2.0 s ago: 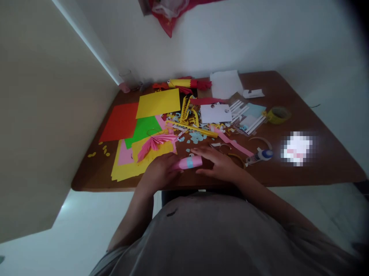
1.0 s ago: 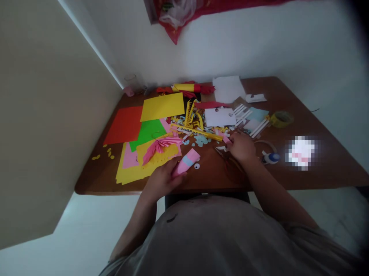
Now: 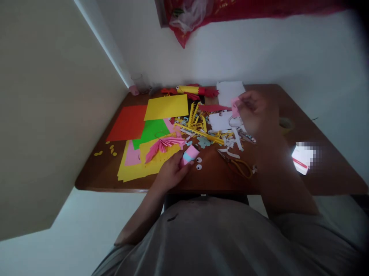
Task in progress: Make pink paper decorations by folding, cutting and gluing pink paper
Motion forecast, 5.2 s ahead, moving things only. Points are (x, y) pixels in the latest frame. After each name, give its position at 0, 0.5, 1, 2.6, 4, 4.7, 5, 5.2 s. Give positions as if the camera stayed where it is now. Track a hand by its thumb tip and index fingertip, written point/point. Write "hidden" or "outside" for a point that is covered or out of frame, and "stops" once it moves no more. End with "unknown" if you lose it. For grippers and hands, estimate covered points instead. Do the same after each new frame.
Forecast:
pink paper tube with blue band: (188, 157) (187, 165) (186, 165) (190, 173) (197, 169) stops
long pink paper strip: (235, 107) (214, 111) (232, 131) (210, 141) (204, 154) (202, 148) (197, 145) (195, 145)
left hand: (192, 162)/(187, 161) (199, 150)/(194, 134) (194, 129)/(192, 134) (197, 149)/(204, 158) (183, 145)/(200, 152) unknown
right hand: (237, 103)/(236, 104) (215, 110)/(218, 110) (232, 128)/(233, 128) (215, 140)/(212, 136) (203, 152)/(200, 152) (203, 153)/(199, 151) (205, 154)/(202, 155) (204, 156)/(202, 157)

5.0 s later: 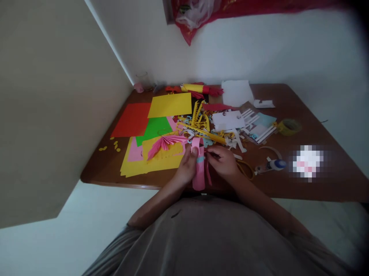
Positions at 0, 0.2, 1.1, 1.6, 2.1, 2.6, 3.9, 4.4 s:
pink paper tube with blue band: (198, 169) (198, 169) (198, 174) (198, 174) (193, 172) (194, 171) (180, 163) hidden
long pink paper strip: (199, 144) (197, 143) (201, 146) (202, 146) (200, 143) (200, 145) (211, 152) (222, 142)
right hand: (206, 154)/(204, 154) (205, 155)/(203, 156) (204, 156)/(203, 147) (203, 156)/(203, 148) (203, 160)/(199, 149) (204, 160)/(197, 152) (212, 153)/(213, 155) (227, 149)/(227, 151)

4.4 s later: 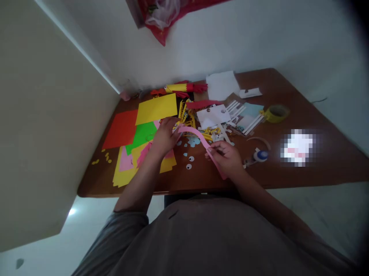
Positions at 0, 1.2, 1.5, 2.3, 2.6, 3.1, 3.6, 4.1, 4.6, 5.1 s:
long pink paper strip: (204, 141) (202, 153) (201, 147) (199, 140) (196, 140) (187, 144) stops
left hand: (182, 125)/(182, 124) (210, 165)/(209, 162) (203, 149)/(205, 153) (195, 143)/(198, 148) (201, 146)/(200, 149) (198, 145)/(193, 146) (199, 145)/(195, 143) (204, 150)/(199, 148) (199, 145)/(195, 144) (199, 145)/(195, 144)
right hand: (207, 148)/(210, 149) (203, 161)/(204, 160) (203, 157)/(208, 161) (204, 156)/(210, 163) (203, 158)/(208, 162) (204, 155)/(207, 154) (207, 151)/(208, 151) (205, 152)/(207, 153) (208, 149)/(209, 149) (206, 151)/(208, 152)

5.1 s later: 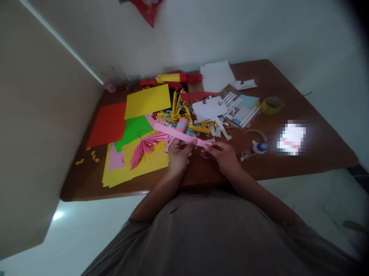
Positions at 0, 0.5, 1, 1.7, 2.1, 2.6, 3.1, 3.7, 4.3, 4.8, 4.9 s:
long pink paper strip: (183, 136) (184, 136) (185, 137) (216, 142) (207, 144) (201, 153) (209, 155) (206, 155) (202, 163) stops
left hand: (197, 140)/(192, 138) (196, 139)/(191, 138) (198, 141)/(192, 136) (198, 151)/(192, 131) (206, 149)/(204, 147) (200, 145)/(204, 149) (206, 150)/(208, 150) (205, 150)/(207, 154) (209, 153)/(203, 156) (208, 152)/(209, 153) (206, 149)/(213, 154)
right hand: (204, 145)/(205, 147) (207, 144)/(207, 147) (210, 143)/(207, 149) (211, 149)/(211, 148) (206, 148)/(207, 146) (208, 150)/(200, 145) (214, 146)/(206, 143) (211, 153)/(202, 148) (208, 150)/(208, 148) (212, 154)/(211, 152) (213, 153)/(213, 152)

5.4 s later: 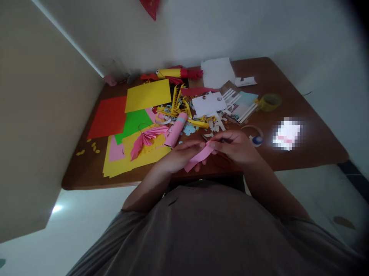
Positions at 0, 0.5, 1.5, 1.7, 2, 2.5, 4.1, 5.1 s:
long pink paper strip: (200, 156) (205, 146) (208, 149) (209, 148) (205, 152) (207, 147) (200, 148) (180, 140)
scissors with yellow-orange handles: (223, 158) (223, 158) (223, 158) (223, 158) (223, 158) (223, 158) (223, 158) (209, 135)
left hand: (208, 145)/(212, 154) (211, 152)/(209, 155) (213, 148)/(209, 161) (213, 148)/(208, 159) (211, 146)/(207, 159) (209, 146)/(206, 159) unknown
right hand: (208, 145)/(209, 146) (212, 142)/(213, 139) (214, 141)/(216, 140) (214, 140)/(216, 139) (213, 142)/(215, 140) (213, 138)/(216, 138) (210, 132)/(209, 133) (208, 144)/(213, 138)

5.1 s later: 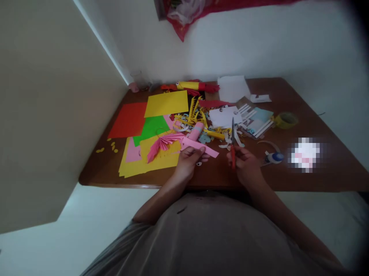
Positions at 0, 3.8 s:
scissors with yellow-orange handles: (233, 146) (221, 155)
left hand: (205, 149)/(204, 151) (165, 129)/(166, 125)

